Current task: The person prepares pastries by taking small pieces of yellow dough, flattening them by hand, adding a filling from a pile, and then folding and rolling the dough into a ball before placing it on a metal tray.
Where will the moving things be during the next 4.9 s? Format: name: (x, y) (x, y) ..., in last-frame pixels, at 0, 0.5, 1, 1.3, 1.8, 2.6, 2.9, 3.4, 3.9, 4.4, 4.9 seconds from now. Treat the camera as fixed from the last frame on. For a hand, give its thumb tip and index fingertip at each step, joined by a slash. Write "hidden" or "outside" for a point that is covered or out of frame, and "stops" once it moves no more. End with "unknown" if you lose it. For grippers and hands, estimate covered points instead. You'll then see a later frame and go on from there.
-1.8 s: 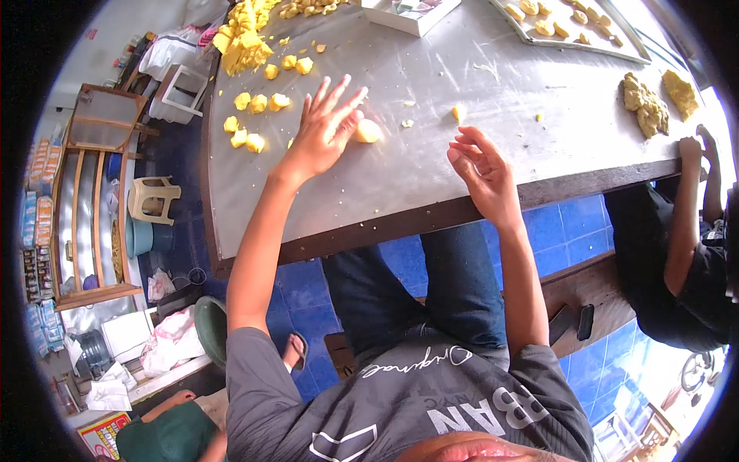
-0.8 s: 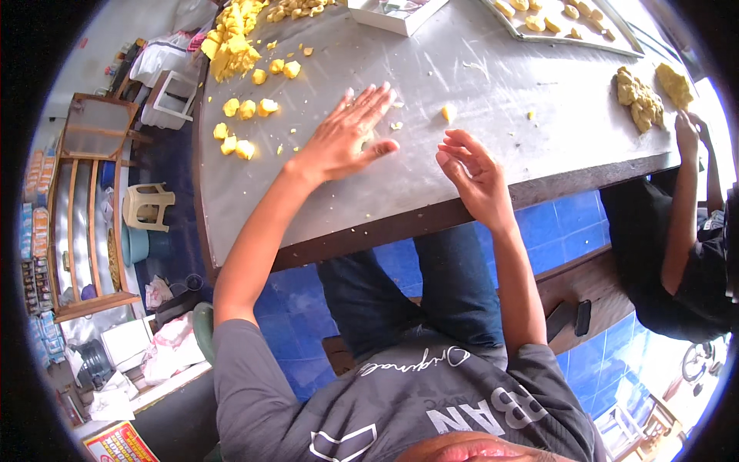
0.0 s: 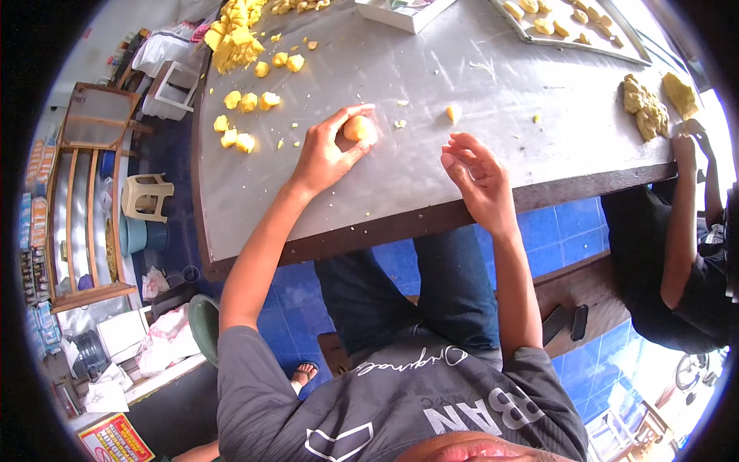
round filled dough ball: (358, 128) (362, 135) (369, 137) (368, 140) (369, 140) (368, 139) (368, 140) (370, 140) (374, 143) (367, 144) (358, 146)
left hand: (372, 143)/(370, 111) (372, 148)/(372, 105) (377, 153)/(379, 109) (377, 159)/(391, 136) (394, 165)/(355, 87) (380, 156)/(366, 108) (373, 157)/(366, 110) (377, 162)/(354, 103) (383, 160)/(393, 125) (373, 163)/(384, 135) (365, 161)/(379, 139)

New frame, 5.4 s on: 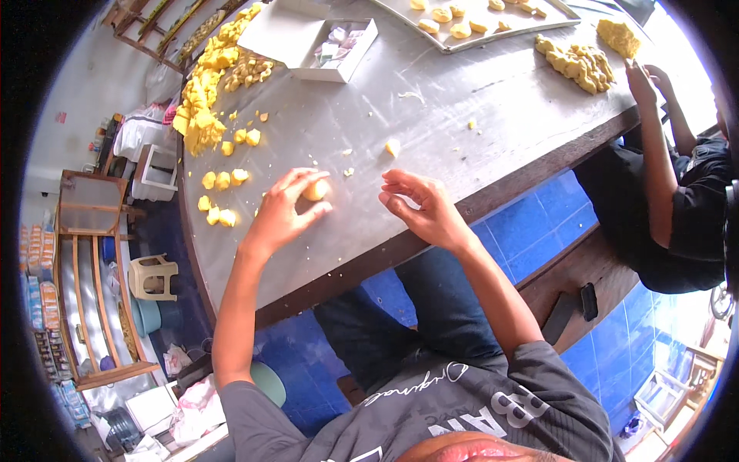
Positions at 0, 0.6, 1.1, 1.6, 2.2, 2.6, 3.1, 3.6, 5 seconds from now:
round filled dough ball: (315, 188) (329, 122) (394, 18) hidden hidden hidden hidden hidden hidden
pale dough wrapper piece: hidden hidden hidden hidden hidden hidden hidden (232, 90) (338, 158)
left hand: (317, 202)/(323, 178) (326, 101)/(343, 109) (408, 15)/(404, 14) outside (222, 191)/(215, 172) (196, 153)/(192, 150) (232, 94)/(229, 87) (226, 82)/(222, 80) (216, 211)/(216, 206)
right hand: (383, 201)/(383, 180) (378, 208)/(378, 185) (375, 224)/(370, 197) (371, 229)/(365, 204) (381, 205)/(382, 185) (384, 203)/(386, 185) (388, 218)/(385, 201) (384, 223)/(380, 203) (287, 144)/(294, 100)

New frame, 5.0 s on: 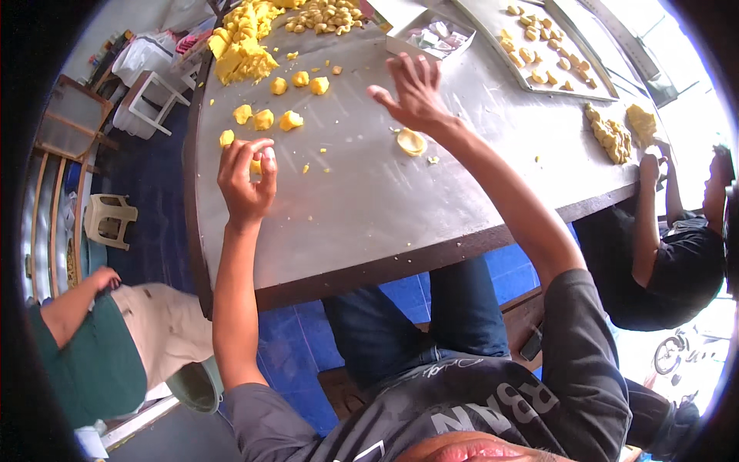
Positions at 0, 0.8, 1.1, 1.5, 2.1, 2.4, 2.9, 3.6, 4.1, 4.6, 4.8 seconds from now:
pale dough wrapper piece: (411, 142) (414, 141) (415, 141) (413, 148) (418, 143) (415, 145) (417, 144) (413, 151) (304, 176) (299, 185) (290, 176)
left hand: (267, 149)/(270, 143) (278, 153)/(280, 146) (281, 150)/(283, 142) (283, 153)/(283, 146) (286, 153)/(287, 145) (289, 153)/(290, 147) (295, 156)/(294, 154) (321, 163)/(311, 166) (328, 176)/(326, 170) (331, 177)/(325, 170) (324, 163)/(312, 171)
right hand: (365, 107)/(385, 67) (380, 103)/(403, 67) (375, 105)/(397, 71) (380, 117)/(401, 84) (385, 109)/(403, 78) (418, 137)/(413, 130) (418, 137)/(414, 135) (407, 142)/(404, 141) (301, 165)/(292, 149) (292, 178)/(281, 156) (276, 127)/(275, 95)

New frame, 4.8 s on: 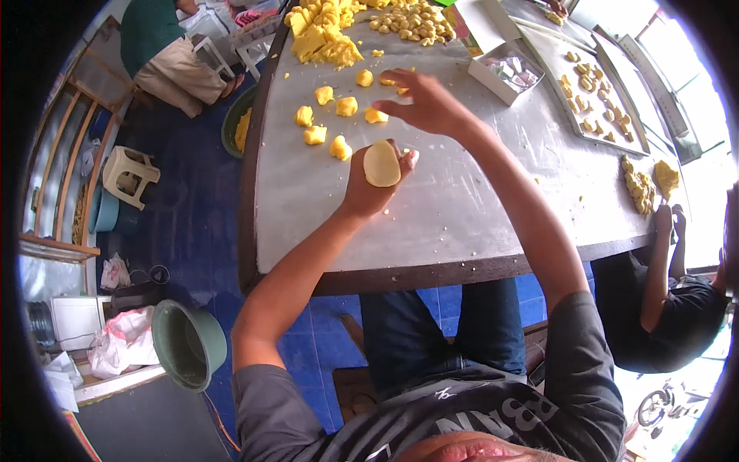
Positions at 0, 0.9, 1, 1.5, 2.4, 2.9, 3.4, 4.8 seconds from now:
pale dough wrapper piece: (382, 164) (377, 158) (377, 159) (375, 160) (391, 171) (405, 182) (403, 174) (405, 175)
yellow filling lump: (375, 115) (376, 155) (376, 156) (375, 156) (390, 168) (403, 180) stops
left hand: (417, 161)/(403, 165) (409, 163)/(397, 157) (410, 163)/(395, 160) (409, 160)/(394, 160) (425, 173)/(414, 134) (429, 187)/(416, 173) (426, 180)/(416, 172) (426, 179)/(416, 173)
right hand: (377, 113)/(379, 83) (377, 165)/(385, 120) (380, 162)/(390, 116) (379, 159)/(390, 122) (395, 164)/(387, 166) (403, 181)/(406, 177) (409, 171)/(419, 141) (400, 174)/(394, 160)

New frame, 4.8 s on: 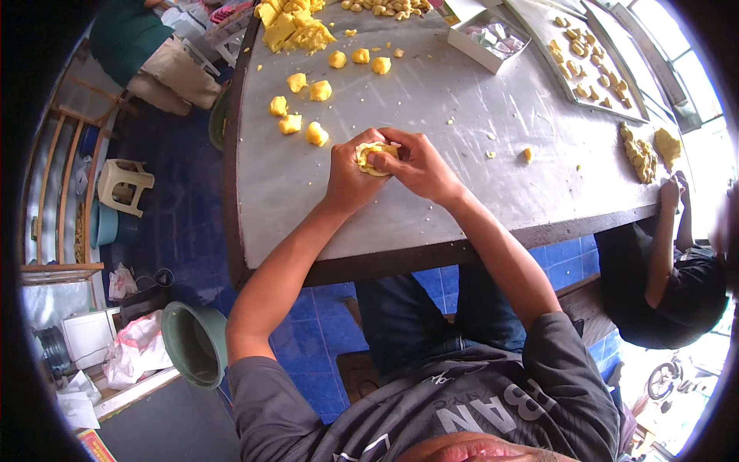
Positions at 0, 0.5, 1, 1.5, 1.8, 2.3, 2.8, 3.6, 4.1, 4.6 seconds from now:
left hand: (399, 159)/(388, 154) (397, 157)/(383, 149) (393, 156)/(380, 154) (398, 163)/(392, 154) (405, 170)/(400, 150) (400, 171)/(395, 153) (403, 174)/(397, 155) (408, 183)/(394, 168) (401, 155)/(383, 150) (401, 160)/(388, 151)
right hand: (369, 158)/(364, 143) (379, 145)/(369, 143) (375, 164)/(375, 129) (373, 164)/(377, 124) (378, 165)/(369, 148) (385, 184)/(376, 166) (394, 184)/(380, 165) (385, 166)/(391, 104) (382, 167)/(377, 153) (389, 147)/(384, 119)

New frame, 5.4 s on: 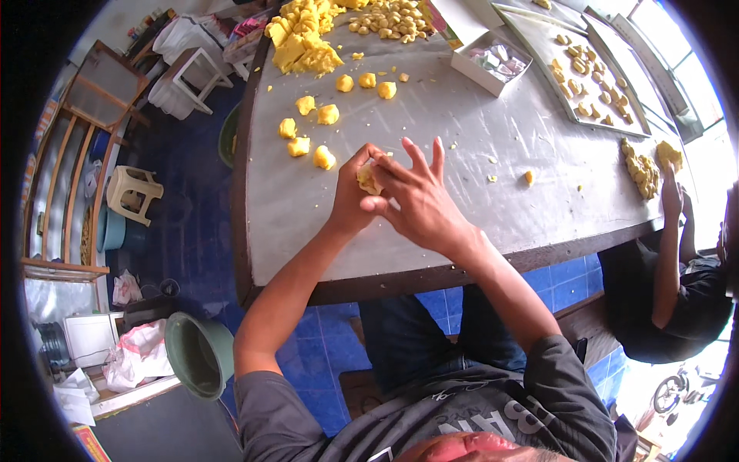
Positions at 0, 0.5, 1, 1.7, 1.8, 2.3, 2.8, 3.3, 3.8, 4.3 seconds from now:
pale dough wrapper piece: (369, 177) (386, 178) (400, 183) (397, 169) (396, 168) (404, 173) (398, 179) (396, 181) (396, 186) (387, 179)
left hand: (400, 178)/(388, 166) (411, 187)/(400, 174) (420, 203)/(414, 158) (418, 202)/(412, 159) (415, 205)/(410, 153) (404, 214)/(419, 160) (389, 165)/(422, 165) (386, 164)/(410, 157) (387, 172)/(413, 157) (397, 191)/(404, 152)
right hand: (375, 202)/(373, 175) (387, 189)/(383, 142) (379, 197)/(379, 155) (402, 173)/(405, 137) (401, 182)/(401, 144) (401, 186)/(397, 155) (400, 187)/(393, 169) (403, 193)/(396, 156) (405, 175)/(403, 143) (404, 175)/(398, 146)

